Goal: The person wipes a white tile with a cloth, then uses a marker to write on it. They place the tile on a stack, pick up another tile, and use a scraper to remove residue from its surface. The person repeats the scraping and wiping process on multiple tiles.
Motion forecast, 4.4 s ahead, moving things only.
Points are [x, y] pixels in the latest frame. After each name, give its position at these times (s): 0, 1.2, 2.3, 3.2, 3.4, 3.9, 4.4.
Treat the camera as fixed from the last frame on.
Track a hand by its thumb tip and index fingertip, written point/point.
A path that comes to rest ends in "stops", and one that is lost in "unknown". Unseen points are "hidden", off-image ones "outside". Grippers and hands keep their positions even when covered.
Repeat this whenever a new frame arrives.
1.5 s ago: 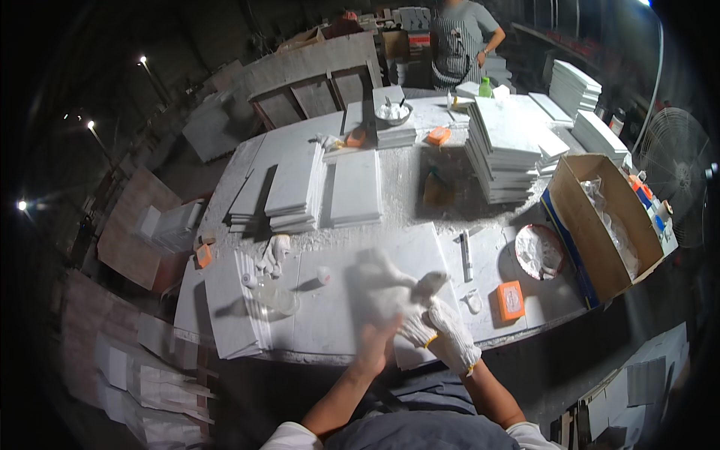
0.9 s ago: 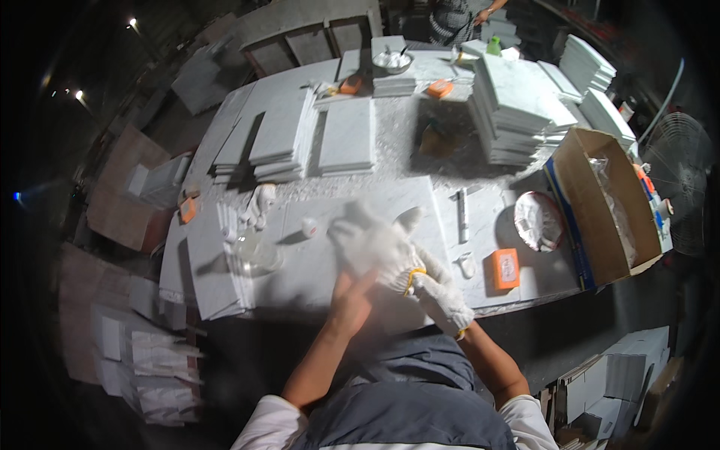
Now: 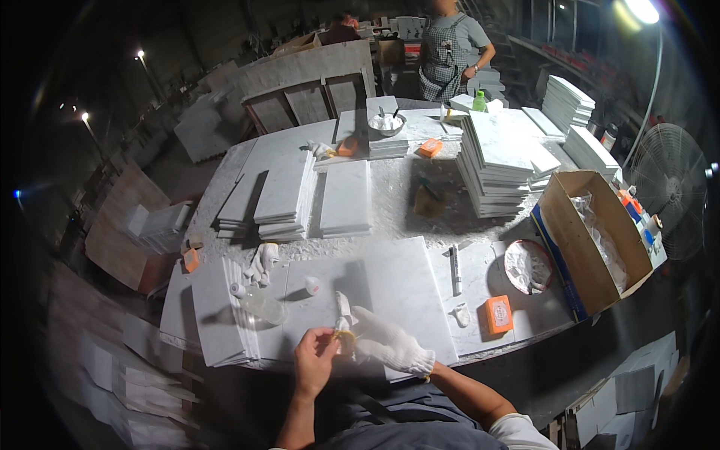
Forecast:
left hand: [337, 341]/[332, 332] [341, 363]/[339, 360] [396, 300]/[410, 293] [419, 260]/[435, 259] [414, 253]/[431, 252] [387, 235]/[406, 236] [407, 281]/[401, 247]
right hand: [358, 343]/[357, 310] [344, 353]/[352, 346] [370, 347]/[372, 340] [380, 334]/[391, 332] [382, 335]/[389, 325] [383, 341]/[380, 332] [395, 378]/[390, 363]

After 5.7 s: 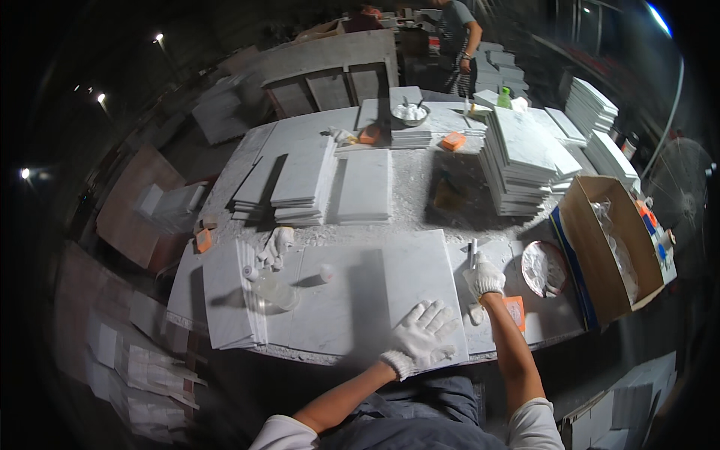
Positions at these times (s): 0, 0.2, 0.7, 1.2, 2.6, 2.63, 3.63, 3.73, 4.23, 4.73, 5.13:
white paint marker: [472, 256] [476, 254] [519, 311] [492, 332] [497, 329] [497, 329] [481, 311] [483, 311] [496, 323] [513, 342] [500, 341]
left hand: [449, 351]/[448, 316] [453, 351]/[455, 319] [458, 325]/[465, 298] [465, 351]/[456, 318] [450, 360]/[446, 343] [449, 360]/[445, 344] [449, 361]/[443, 346] [448, 361]/[442, 346] [446, 353]/[443, 337] [444, 331]/[439, 311] [446, 343]/[445, 327]
right hand: [468, 269]/[477, 259] [474, 263]/[483, 254] [510, 313]/[504, 304] [479, 335]/[475, 325] [484, 324]/[482, 313] [482, 325]/[481, 313] [460, 309]/[471, 298] [460, 309]/[470, 299] [483, 317]/[486, 310] [502, 337]/[502, 329] [476, 338]/[472, 332]

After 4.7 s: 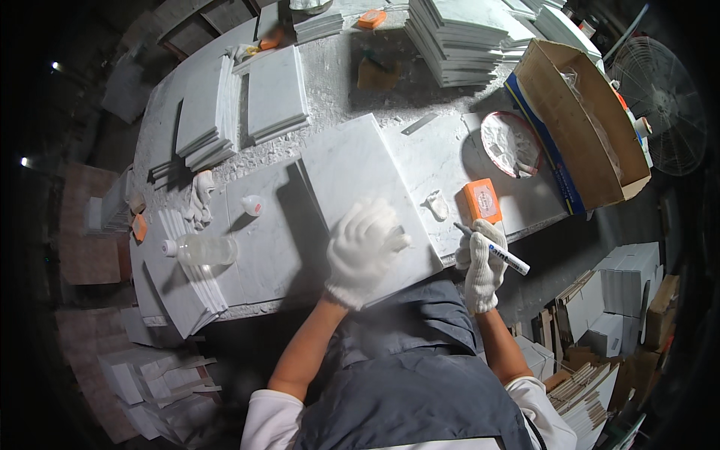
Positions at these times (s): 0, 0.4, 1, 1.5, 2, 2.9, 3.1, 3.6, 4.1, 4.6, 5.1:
white paint marker: [495, 249] [473, 249] [468, 251] [438, 203] [412, 164] stops
white marble tile: [367, 200] [367, 200] [367, 200] [367, 200] [367, 200] [366, 208] [366, 209] [367, 218] [362, 213] [347, 192] [332, 156]
left hand: [404, 239]/[391, 216] [409, 255]/[403, 234] [391, 276]/[401, 256] [393, 244]/[381, 214] [454, 332]/[459, 313] [341, 279]/[336, 270] [347, 274]/[335, 266] [334, 248]/[319, 249] [339, 263]/[335, 264] [315, 247]/[315, 243] [287, 222]/[285, 207]
right hand: [477, 236]/[475, 224] [445, 245]/[438, 236] [430, 256]/[419, 255] [437, 208]/[442, 208] [427, 185]/[430, 182] [432, 263]/[435, 238] [430, 266]/[434, 241] [413, 292]/[411, 273] [421, 287]/[424, 274] [378, 223]/[380, 221] [356, 162]/[355, 168]

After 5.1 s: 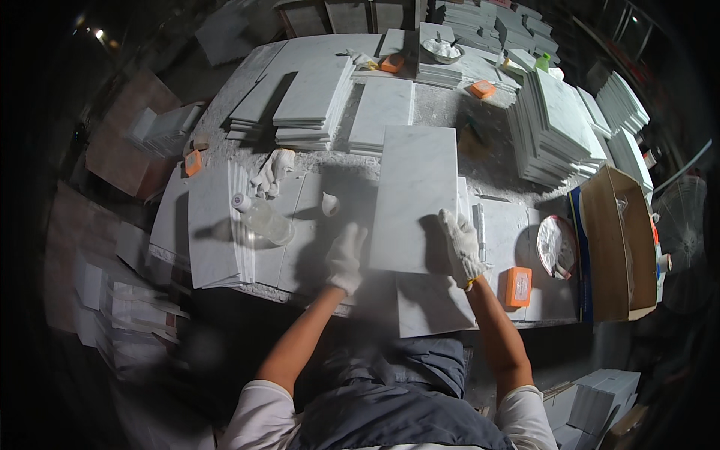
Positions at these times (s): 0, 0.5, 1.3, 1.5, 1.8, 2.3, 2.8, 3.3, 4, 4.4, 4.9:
white marble tile: [416, 197] [397, 118] [441, 117] [440, 117] [435, 118] [435, 119] [436, 119] [395, 82] [315, 85] stops
left hand: [353, 234]/[356, 220] [377, 243]/[372, 225] [376, 245]/[370, 226] [374, 247]/[370, 225] [371, 249]/[370, 227] [370, 250]/[365, 233] [374, 248]/[371, 230] [381, 244]/[378, 226] [389, 247]/[385, 226] [384, 248]/[387, 230] [383, 243]/[382, 234]
right hand: [441, 213]/[436, 217] [421, 122]/[416, 131] [462, 121]/[453, 128] [461, 123]/[452, 129] [456, 126]/[448, 130] [455, 127]/[450, 133] [459, 125]/[452, 131] [422, 87]/[418, 95] [325, 89]/[334, 96] [343, 81]/[347, 82] [448, 277]/[441, 270]

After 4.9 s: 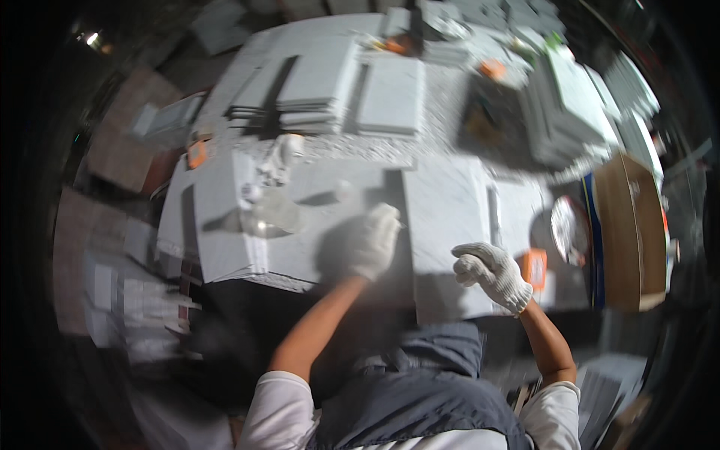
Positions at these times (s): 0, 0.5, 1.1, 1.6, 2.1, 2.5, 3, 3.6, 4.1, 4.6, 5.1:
flat metal scraper blade: hidden hidden [576, 255] [576, 255] [576, 255] [576, 255] [576, 255] [576, 255] [572, 253] [567, 247] [561, 248]
left hand: [397, 227]/[396, 218] [460, 197]/[456, 169] [454, 193]/[455, 163] [459, 330]/[482, 298] [468, 215]/[484, 210] [430, 290]/[428, 251] [432, 301]/[433, 283] [449, 318]/[458, 292] [437, 316]/[449, 293] stops
right hand: [465, 262]/[457, 255] [513, 323]/[509, 315] [518, 314]/[512, 307] [522, 311]/[516, 304] [510, 321]/[505, 313] [497, 308]/[508, 291] [488, 315]/[494, 306] [562, 293]/[579, 280] [576, 256]/[578, 252] [575, 257]/[577, 253] [572, 258]/[571, 253]

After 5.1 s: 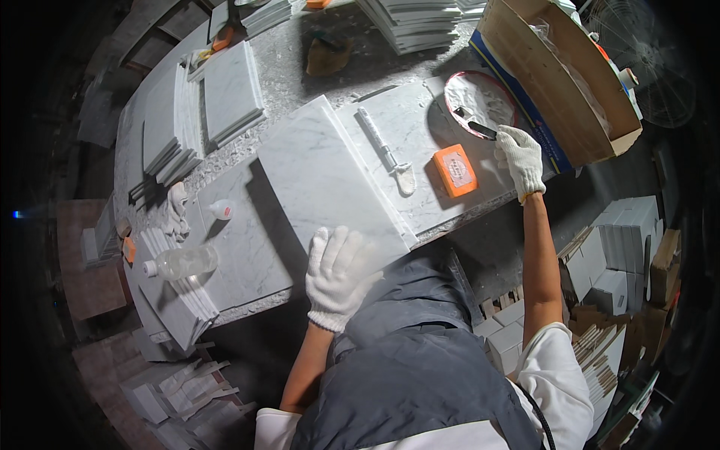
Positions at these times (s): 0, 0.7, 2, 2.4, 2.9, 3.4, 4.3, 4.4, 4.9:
flat metal scraper blade: [481, 129] [423, 155] [406, 160] [416, 210] [405, 233] [341, 191] [311, 179] [318, 187] [312, 178]
small white glue bottle with red label: [223, 209] [223, 209] [223, 209] [223, 209] [229, 217] [265, 224] stops
left hand: [374, 273]/[370, 248] [379, 274]/[371, 247] [337, 263]/[319, 245] [241, 212]/[215, 217] [242, 207]/[232, 210] [279, 215]/[264, 215] stops
right hand: [501, 133]/[499, 129] [451, 159]/[444, 152] [414, 188]/[408, 172] [415, 238]/[405, 232] [407, 253]/[399, 239] [360, 210]/[346, 184] [331, 193]/[315, 179] [341, 202]/[323, 189] [337, 190]/[315, 181]

